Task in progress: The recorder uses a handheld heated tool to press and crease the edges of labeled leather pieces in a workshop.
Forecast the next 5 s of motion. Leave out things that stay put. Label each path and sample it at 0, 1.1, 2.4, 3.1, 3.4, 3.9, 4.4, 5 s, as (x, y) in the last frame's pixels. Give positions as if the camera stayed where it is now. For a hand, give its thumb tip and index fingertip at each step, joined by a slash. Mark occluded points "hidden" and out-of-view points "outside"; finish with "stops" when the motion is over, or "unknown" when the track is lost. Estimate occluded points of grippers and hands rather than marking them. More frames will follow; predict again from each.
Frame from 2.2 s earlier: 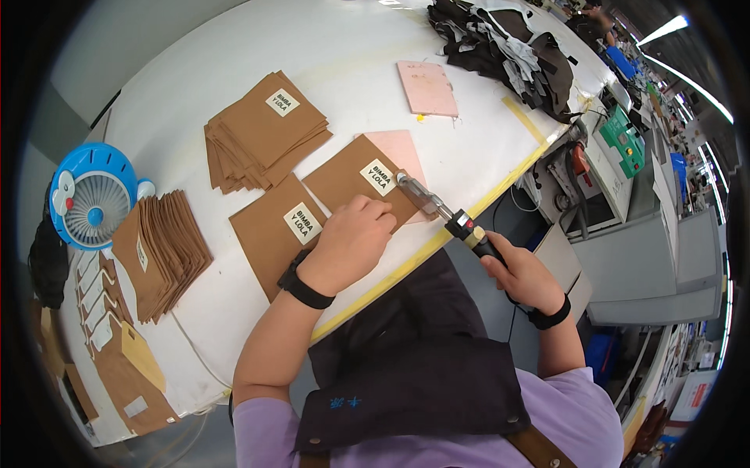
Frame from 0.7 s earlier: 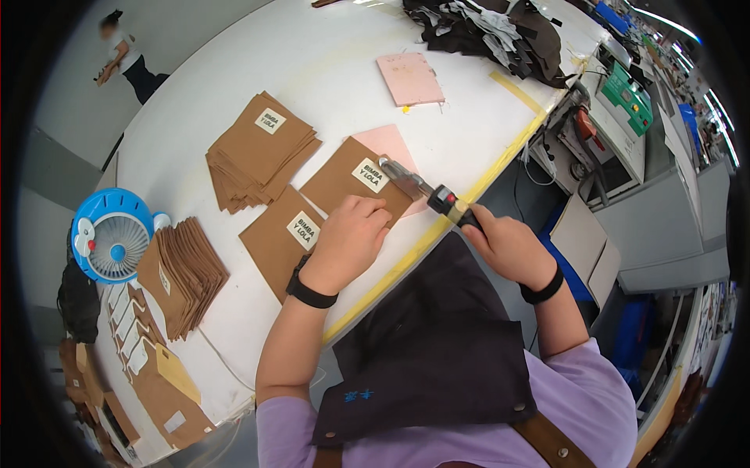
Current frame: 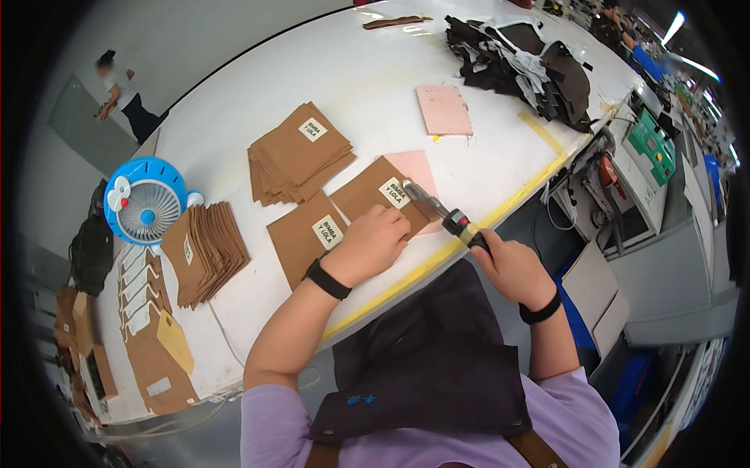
handheld heated creasing tool: (454, 220) (438, 160) (438, 159) (437, 161) (462, 211) (429, 182) (438, 187) (432, 179)
brown labeled leather piece: (377, 198) (341, 252) (306, 245) stops
brown labeled leather piece: (304, 143) (304, 143) (306, 141) (388, 187) (394, 205) stops
left hand: (403, 243)/(404, 232) (313, 233)/(308, 229) (305, 178)/(300, 170) (391, 213)/(392, 210) (399, 249)/(404, 247) (408, 263)/(406, 240) (411, 281)/(408, 245) (414, 283)/(410, 247)
right hand: (474, 249)/(481, 235) (453, 187)/(449, 190) (452, 190)/(449, 191) (452, 193)/(447, 192) (486, 244)/(485, 228) (450, 211)/(466, 204) (457, 213)/(474, 207) (452, 206)/(469, 198)

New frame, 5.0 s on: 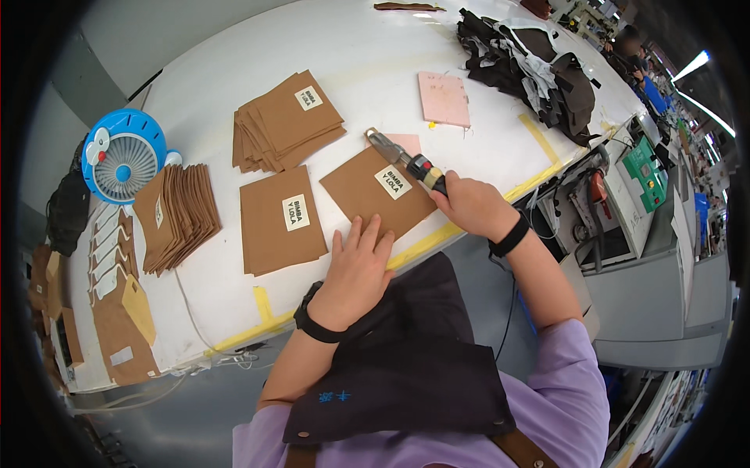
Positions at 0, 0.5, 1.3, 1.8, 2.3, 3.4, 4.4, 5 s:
handheld heated creasing tool: (418, 166) (466, 221) (453, 191) (432, 195) (418, 171) (413, 167) (436, 208) (440, 225)
brown labeled leather piece: (377, 192) (370, 192) (362, 187) stops
left hand: (387, 273)/(387, 234) (382, 260)/(371, 222) (358, 243)/(353, 223) (366, 264)/(366, 234) (375, 286)/(372, 246) (376, 288)/(373, 250) (377, 291)/(374, 252) (375, 294)/(373, 255)
right hand: (435, 196)/(454, 191) (484, 254)/(501, 243) (468, 221)/(482, 228) (447, 232)/(466, 227) (431, 205)/(451, 203) (430, 197)/(450, 198) (450, 238)/(468, 235) (465, 275)/(469, 234)

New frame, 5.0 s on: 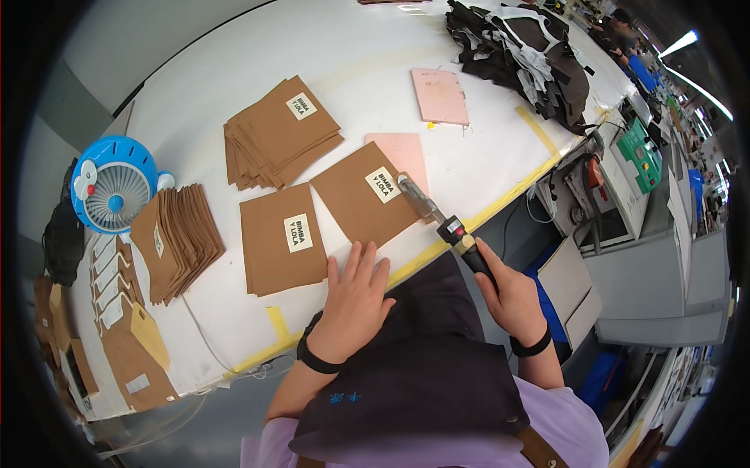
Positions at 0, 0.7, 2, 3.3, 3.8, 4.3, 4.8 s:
handheld heated creasing tool: (450, 229) (423, 192) (457, 242) (411, 173) (456, 235) (409, 163) (412, 161)
brown labeled leather piece: (366, 194) hidden hidden (372, 196) (367, 195) (370, 194) (334, 295)
right hand: (476, 277)/(478, 237) (452, 235)/(454, 201) (483, 290)/(487, 252) (440, 215)/(442, 183) (483, 279)/(486, 245) (438, 201)/(438, 179) (440, 201)/(443, 184)

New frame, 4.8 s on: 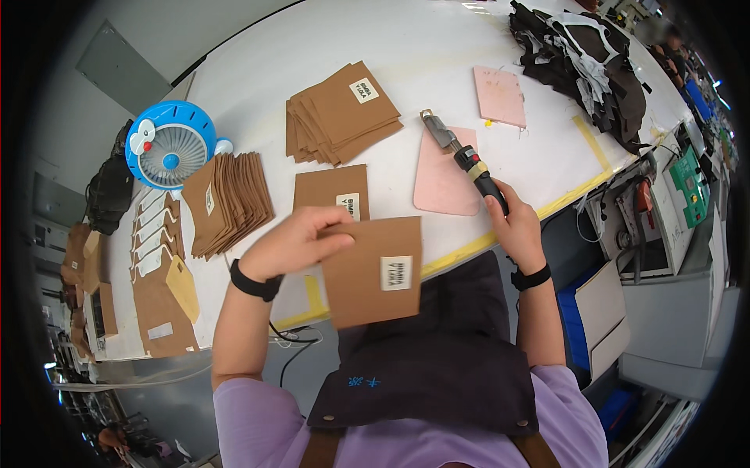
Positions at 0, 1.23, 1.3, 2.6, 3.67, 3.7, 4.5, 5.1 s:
handheld heated creasing tool: (465, 157) (462, 160) (462, 159) (459, 162) (459, 162) (459, 163) (484, 146) (489, 206)
brown labeled leather piece: (371, 270) (311, 192) stops
brown labeled leather piece: (350, 104) (350, 104) (350, 104) (351, 90) (352, 89) (351, 90) (417, 141) (424, 169)
left hand: (350, 243)/(350, 241) (312, 192)/(306, 181) (323, 175)/(317, 165) (345, 132)/(343, 117) (358, 119)/(351, 113) (358, 119)/(351, 113) (412, 159)/(412, 158) (422, 215)/(421, 207)
right hand: (488, 198)/(493, 183) (484, 202)/(492, 187) (484, 202)/(492, 186) (482, 204)/(489, 189) (482, 206)/(490, 190) (482, 206)/(490, 190) (494, 194)/(503, 180) (510, 257)/(516, 236)

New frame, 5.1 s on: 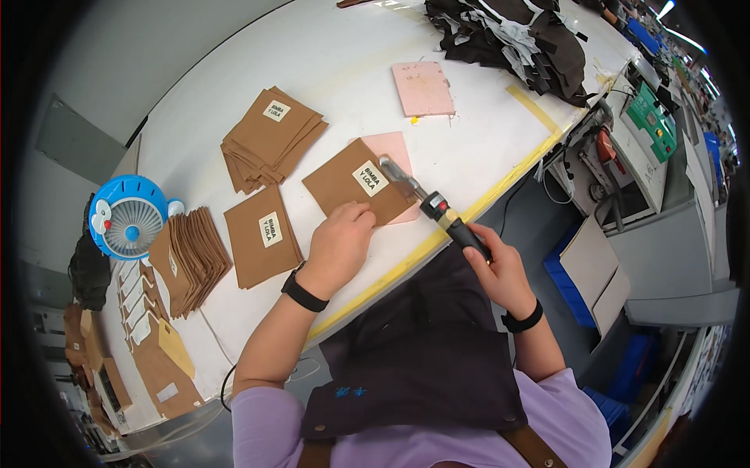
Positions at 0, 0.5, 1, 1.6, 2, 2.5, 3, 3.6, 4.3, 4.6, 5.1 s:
handheld heated creasing tool: (434, 205) (400, 177) (395, 157) (407, 163) (398, 153) (401, 155) (423, 180) (398, 155) (460, 224) (457, 227) (429, 187)
left hand: (369, 230)/(367, 222) (376, 240)/(377, 219) (382, 246)/(378, 229) stops
right hand: (466, 250)/(470, 227) (426, 213)/(445, 212) (409, 187)/(431, 184) (420, 191)/(442, 188) (414, 183)/(437, 180) (415, 183)/(437, 180) (439, 211)/(460, 204) (413, 184)/(434, 181) (475, 259)/(492, 251) (469, 261)/(489, 253) (439, 214)/(465, 212)

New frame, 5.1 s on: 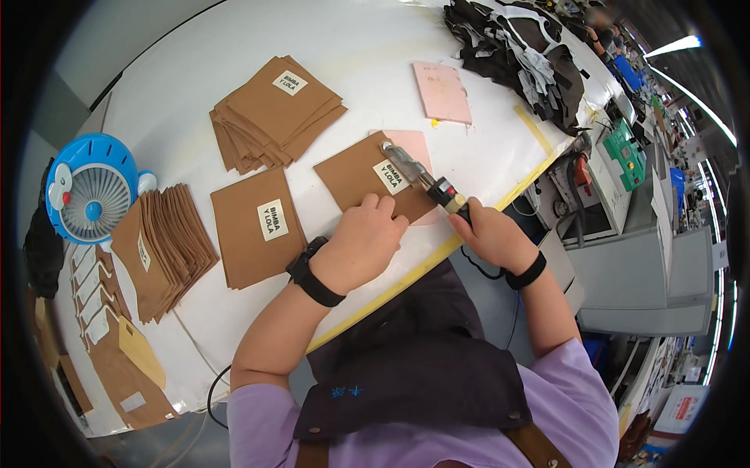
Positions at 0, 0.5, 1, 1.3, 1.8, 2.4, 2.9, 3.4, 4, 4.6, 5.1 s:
handheld heated creasing tool: (441, 191) (436, 173) (423, 154) (442, 174) (451, 205) (460, 222) (431, 179) (456, 212) (477, 246) (428, 171) (459, 219)
right hand: (452, 218)/(471, 218) (451, 199)/(470, 199) (438, 180)/(458, 179) (457, 199)/(474, 194) (463, 233)/(480, 228) (469, 251)/(488, 249) (440, 208)/(461, 209) (464, 242)/(484, 241) (484, 276)/(504, 273) (435, 200)/(456, 200) (467, 251)/(488, 249)

